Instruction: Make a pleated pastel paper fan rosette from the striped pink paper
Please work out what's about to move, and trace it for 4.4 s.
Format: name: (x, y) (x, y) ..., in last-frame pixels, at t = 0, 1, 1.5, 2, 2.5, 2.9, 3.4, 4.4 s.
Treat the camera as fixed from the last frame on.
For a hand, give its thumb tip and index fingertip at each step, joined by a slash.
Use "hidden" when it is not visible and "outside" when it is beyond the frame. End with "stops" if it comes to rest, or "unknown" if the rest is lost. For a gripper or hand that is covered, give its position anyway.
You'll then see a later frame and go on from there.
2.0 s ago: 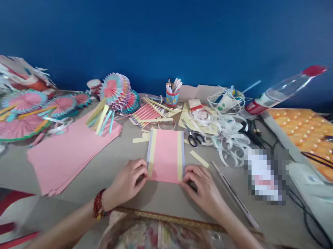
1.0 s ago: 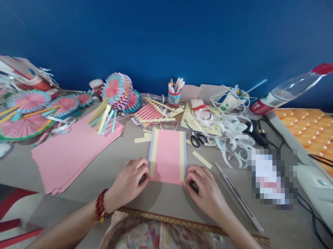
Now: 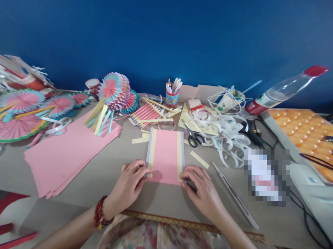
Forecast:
left hand: (143, 176)/(150, 174) (144, 180)/(164, 181) (130, 186)/(146, 179) (157, 225)/(165, 180) (156, 222)/(165, 182) (156, 223)/(165, 182) (142, 209)/(150, 179) (150, 202)/(156, 171)
right hand: (188, 181)/(185, 182) (189, 185)/(172, 181) (189, 185)/(171, 181) (187, 187)/(170, 182) (190, 195)/(179, 182) (199, 191)/(192, 180) (183, 187)/(175, 182) (181, 182)/(173, 180)

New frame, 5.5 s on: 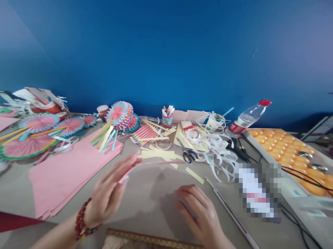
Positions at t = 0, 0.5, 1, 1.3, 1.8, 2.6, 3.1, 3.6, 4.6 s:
pink paper sheet with striped edges: (150, 163) (158, 171) (163, 175) (161, 176) (161, 175) stops
left hand: (127, 184)/(139, 165) (165, 194)/(171, 186) (152, 198)/(156, 194) (146, 200)/(147, 201) (146, 194)/(144, 197) (145, 188)/(143, 192) (144, 188)/(142, 192) (146, 188)/(143, 192) (143, 191)/(142, 194)
right hand: (184, 203)/(177, 197) (188, 203)/(182, 193) (181, 203)/(178, 207) (181, 201)/(180, 205) (178, 198)/(178, 201) (179, 191)/(181, 194) (176, 191)/(182, 193) stops

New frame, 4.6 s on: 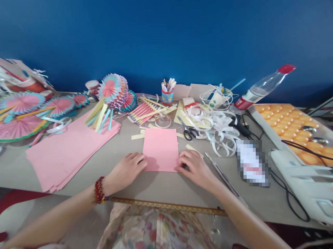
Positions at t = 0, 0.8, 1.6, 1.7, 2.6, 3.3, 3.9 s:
left hand: (143, 166)/(142, 169) (144, 166)/(142, 169) (144, 170)/(160, 169) (145, 171)/(160, 169) (147, 202)/(153, 169) (144, 201)/(152, 169) (144, 199)/(151, 169)
right hand: (176, 167)/(181, 168) (177, 167)/(181, 168) (176, 172)/(168, 171) (175, 174)/(167, 171) (176, 176)/(166, 170) (179, 183)/(174, 171) (179, 182)/(173, 175)

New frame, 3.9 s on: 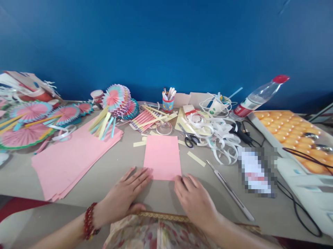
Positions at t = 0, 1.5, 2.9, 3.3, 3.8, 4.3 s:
pink paper sheet with striped edges: (162, 158) (131, 144) (166, 160) (166, 159) stops
left hand: (146, 209)/(153, 178) (146, 168)/(147, 164) (151, 184)/(155, 184) (153, 175)/(155, 177) (152, 171)/(151, 175) (152, 170)/(151, 175)
right hand: (181, 191)/(175, 183) (187, 189)/(179, 183) (182, 183)/(182, 187) (182, 178)/(182, 182) (182, 174)/(184, 179) (181, 174)/(184, 178)

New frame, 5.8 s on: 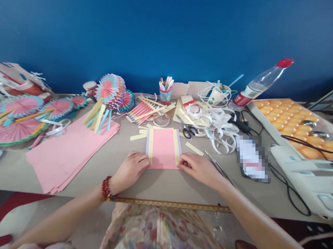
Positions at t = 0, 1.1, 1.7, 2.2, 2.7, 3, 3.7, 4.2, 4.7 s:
pink paper sheet with striped edges: (163, 149) (164, 149) (164, 149) (164, 149) (164, 149) (164, 149) (164, 149) (162, 150) (150, 141)
left hand: (148, 163)/(148, 169) (147, 168)/(161, 166) (147, 196)/(158, 166) (152, 196)/(161, 165) (159, 206)/(167, 167) (162, 206)/(168, 169) (167, 199)/(170, 168) (162, 182)/(169, 168) (145, 164)/(150, 159)
right hand: (181, 164)/(182, 168) (181, 166)/(178, 166) (193, 173)/(181, 169) (187, 176)/(178, 168) (185, 176)/(179, 168) (177, 177)/(174, 165) (180, 173)/(175, 167) (177, 172)/(176, 171) (186, 178)/(180, 169)

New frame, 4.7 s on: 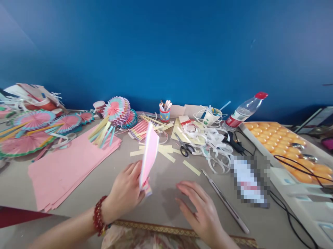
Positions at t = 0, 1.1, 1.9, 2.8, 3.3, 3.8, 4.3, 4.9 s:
pink paper sheet with striped edges: (149, 158) (163, 168) (163, 168) stops
left hand: (143, 181)/(148, 176) (149, 186)/(151, 186) (149, 179)/(146, 182) (149, 175)/(146, 178) stops
right hand: (182, 198)/(176, 188) (179, 190)/(176, 192) (177, 184)/(178, 188) (176, 180)/(178, 184) (176, 179)/(180, 184) (178, 179)/(180, 183) (176, 182)/(179, 182) (176, 182)/(179, 182)

